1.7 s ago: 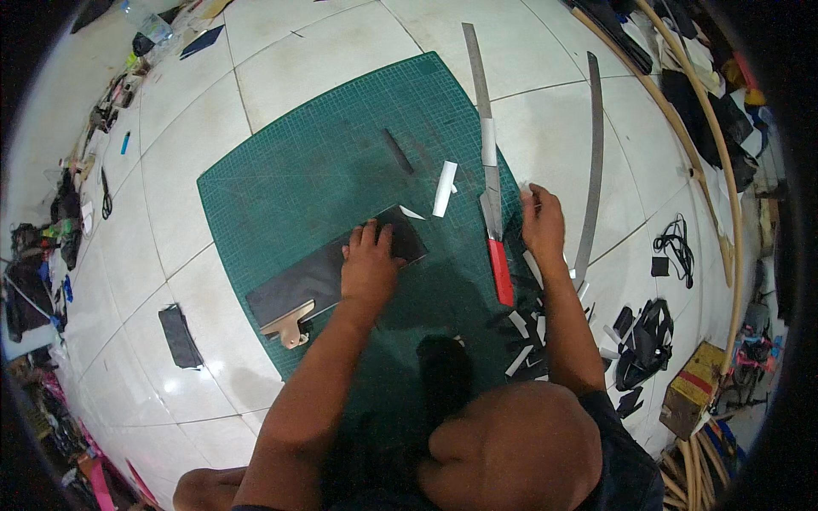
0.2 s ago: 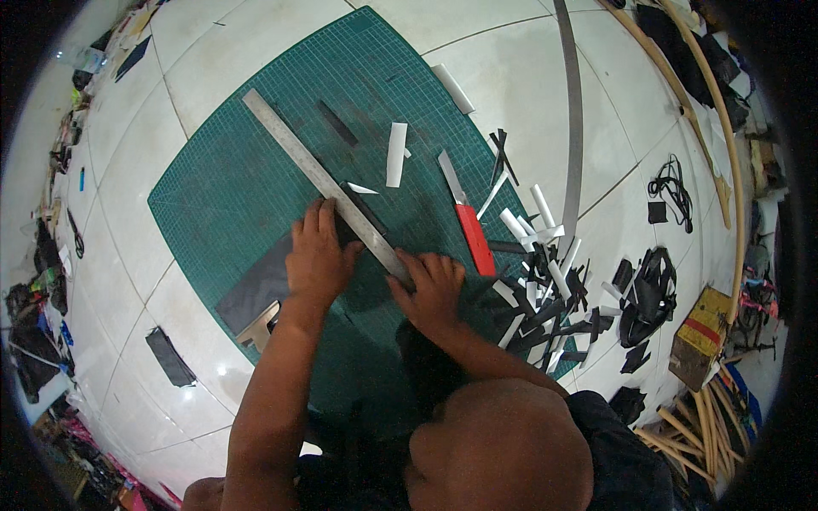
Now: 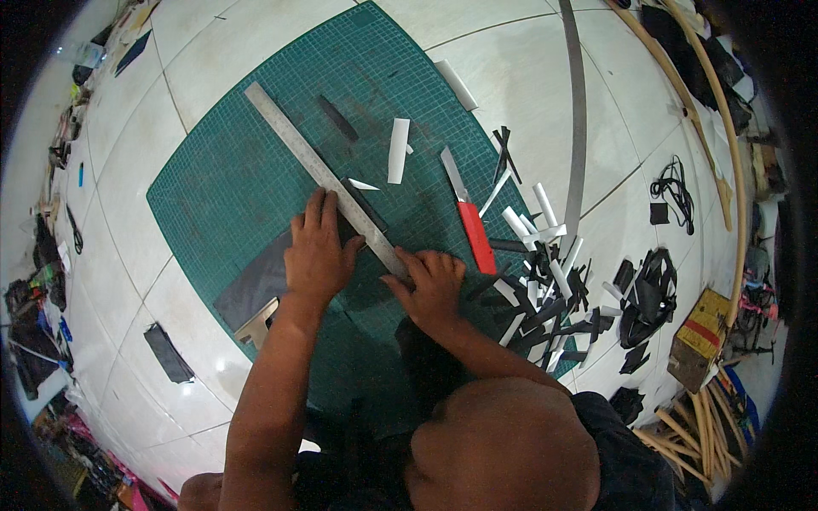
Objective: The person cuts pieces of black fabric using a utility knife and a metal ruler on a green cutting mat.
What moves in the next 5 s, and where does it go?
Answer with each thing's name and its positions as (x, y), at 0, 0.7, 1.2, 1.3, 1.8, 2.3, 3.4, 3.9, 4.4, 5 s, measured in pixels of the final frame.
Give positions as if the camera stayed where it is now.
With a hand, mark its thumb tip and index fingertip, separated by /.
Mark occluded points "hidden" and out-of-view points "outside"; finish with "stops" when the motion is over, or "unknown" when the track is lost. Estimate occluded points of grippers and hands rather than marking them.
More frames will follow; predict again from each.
red utility knife: (470, 217) (470, 217) (470, 217) (470, 217) (470, 217) (476, 214) (431, 203) (421, 231) (416, 242) (414, 248)
left hand: (357, 243)/(331, 194) (367, 243)/(331, 193) (370, 243)/(331, 191) (372, 244)/(331, 191) (370, 249)/(331, 188) (379, 252)/(335, 184) (379, 254)/(335, 186) (374, 250)/(331, 180) stops
right hand: (386, 282)/(400, 250) (385, 280)/(400, 251) (385, 281)/(400, 251) (386, 281)/(400, 251) (390, 279)/(402, 250) (470, 242)/(492, 215) (437, 212)/(438, 196) (428, 236)/(425, 227) (421, 259)/(415, 248) (418, 275)/(431, 255)

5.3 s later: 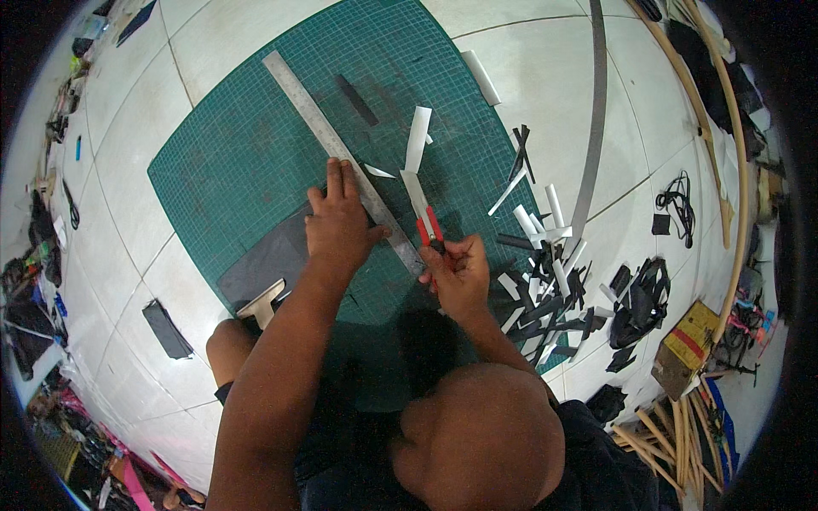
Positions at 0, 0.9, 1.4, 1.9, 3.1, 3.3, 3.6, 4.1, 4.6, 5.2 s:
red utility knife: (428, 226) (393, 207) (416, 246) (429, 249) (438, 266) (406, 218) (393, 207) (437, 267) (399, 208) (416, 246)
right hand: (425, 252)/(444, 246) (399, 237)/(408, 218) (423, 276)/(430, 254) (430, 275)/(437, 257) (440, 293)/(449, 272) (414, 252)/(423, 230) (400, 234)/(404, 213) (441, 297)/(450, 278) (403, 243)/(414, 224) (423, 276)/(432, 260)

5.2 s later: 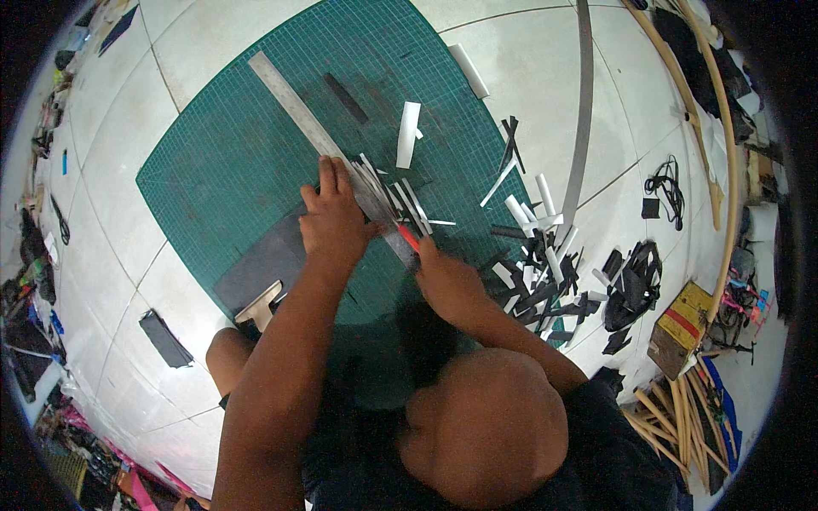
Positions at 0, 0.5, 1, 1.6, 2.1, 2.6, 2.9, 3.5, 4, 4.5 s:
red utility knife: (412, 240) (416, 229) (385, 202) (431, 258) (388, 206) (403, 226) (433, 258) (386, 204) (384, 202) (422, 248)
right hand: (420, 269)/(428, 253) (426, 260)/(433, 243) (393, 231)/(403, 216) (439, 287)/(447, 271) (396, 234)/(402, 218) (413, 255)/(421, 239) (441, 288)/(448, 274) (396, 229)/(403, 215) (394, 230)/(401, 217) (431, 278)/(439, 262)

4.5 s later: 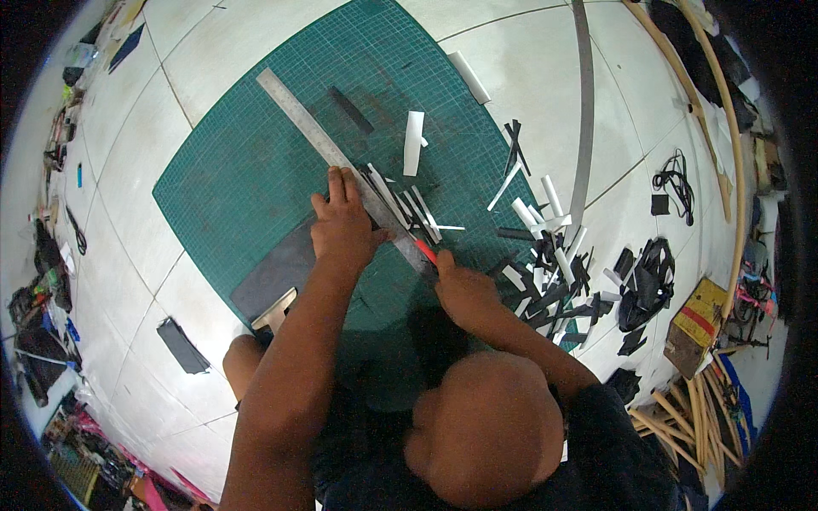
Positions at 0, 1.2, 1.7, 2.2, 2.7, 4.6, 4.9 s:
short metal ruler: (358, 181) (356, 180) (356, 185) (354, 190) (350, 198) stops
red utility knife: (429, 254) (392, 214) (401, 226) (441, 208) (444, 212) (377, 120) (411, 64)
wide white scrap strip: (413, 143) (413, 143) (413, 143) (413, 143) (413, 143) (413, 143) (486, 86)
bunch of thin black and white offcuts: (405, 208) (405, 208) (405, 208) (470, 154) (496, 144) stops
right hand: (440, 283)/(447, 267) (401, 239)/(406, 227) (413, 255)/(420, 239) (426, 236)/(432, 221) (436, 242)/(448, 229) (370, 134)/(370, 127) (390, 72)/(394, 70)

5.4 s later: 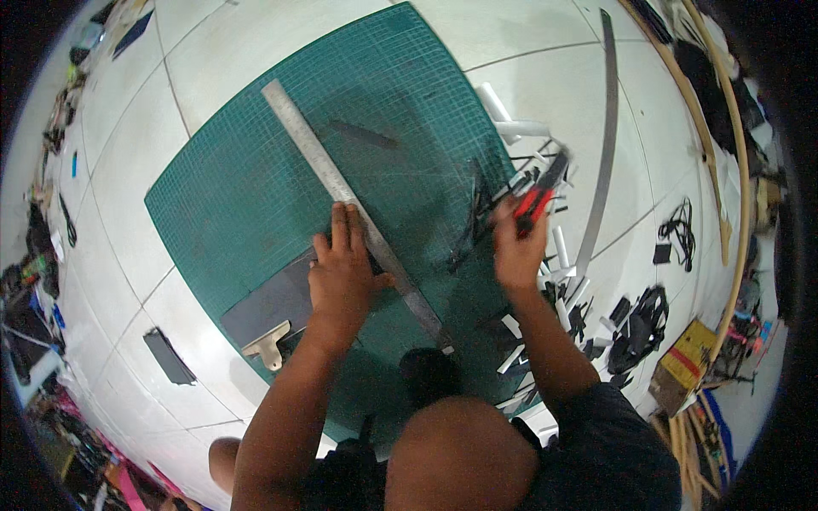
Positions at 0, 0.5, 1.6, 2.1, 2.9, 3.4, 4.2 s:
short metal ruler: (357, 215) (376, 206) (376, 206) (358, 209) (316, 246) (295, 250) (298, 248)
red utility knife: (537, 199) (439, 267) (448, 216) (446, 230) stops
black rectangular template piece: hidden (340, 264) (340, 264) (340, 264) (358, 242) (348, 254) (346, 253)
left hand: (386, 284)/(347, 209) (274, 291)/(254, 255) (332, 300)/(310, 263) (322, 304)/(302, 268) (334, 305)/(314, 263) (336, 316)/(287, 259) (317, 313)/(270, 255)
right hand: (498, 209)/(510, 200) (419, 307)/(446, 276) (441, 236)/(467, 216) (391, 314)/(406, 285) (356, 282)/(348, 258) (355, 280)/(337, 256) (334, 291)/(315, 255)

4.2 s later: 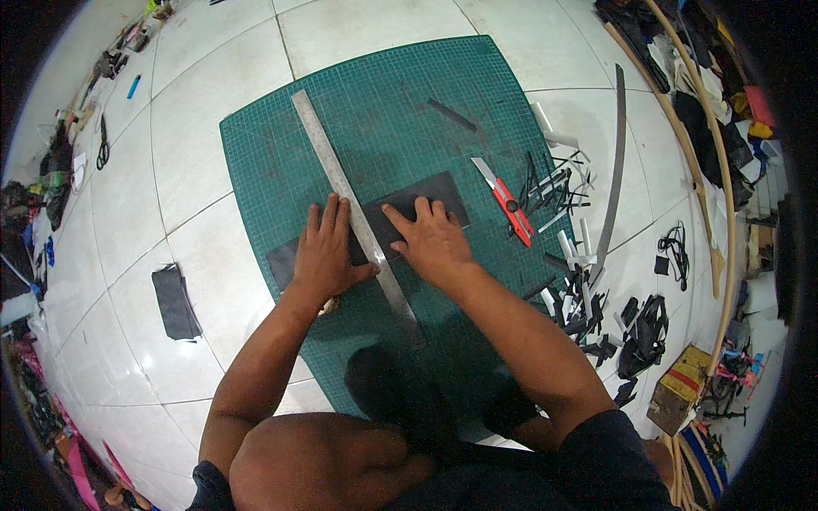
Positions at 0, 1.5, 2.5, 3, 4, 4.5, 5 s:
red utility knife: (505, 201) (505, 201) (505, 196) (427, 241) (403, 297) (399, 271) (381, 243)
black rectangular template piece: (415, 212) (417, 209) (435, 155) stops
left hand: (370, 272)/(342, 201) (373, 276)/(345, 201) (376, 278)/(346, 200) (375, 275)/(347, 199) (376, 274)/(346, 198) (374, 273)/(349, 196) (363, 252)/(345, 198)
right hand: (398, 245)/(389, 207) (399, 245)/(390, 206) (507, 207)/(533, 191) (420, 260)/(437, 250) (400, 319)/(414, 312) (395, 297)/(410, 290) (376, 266)/(391, 259)

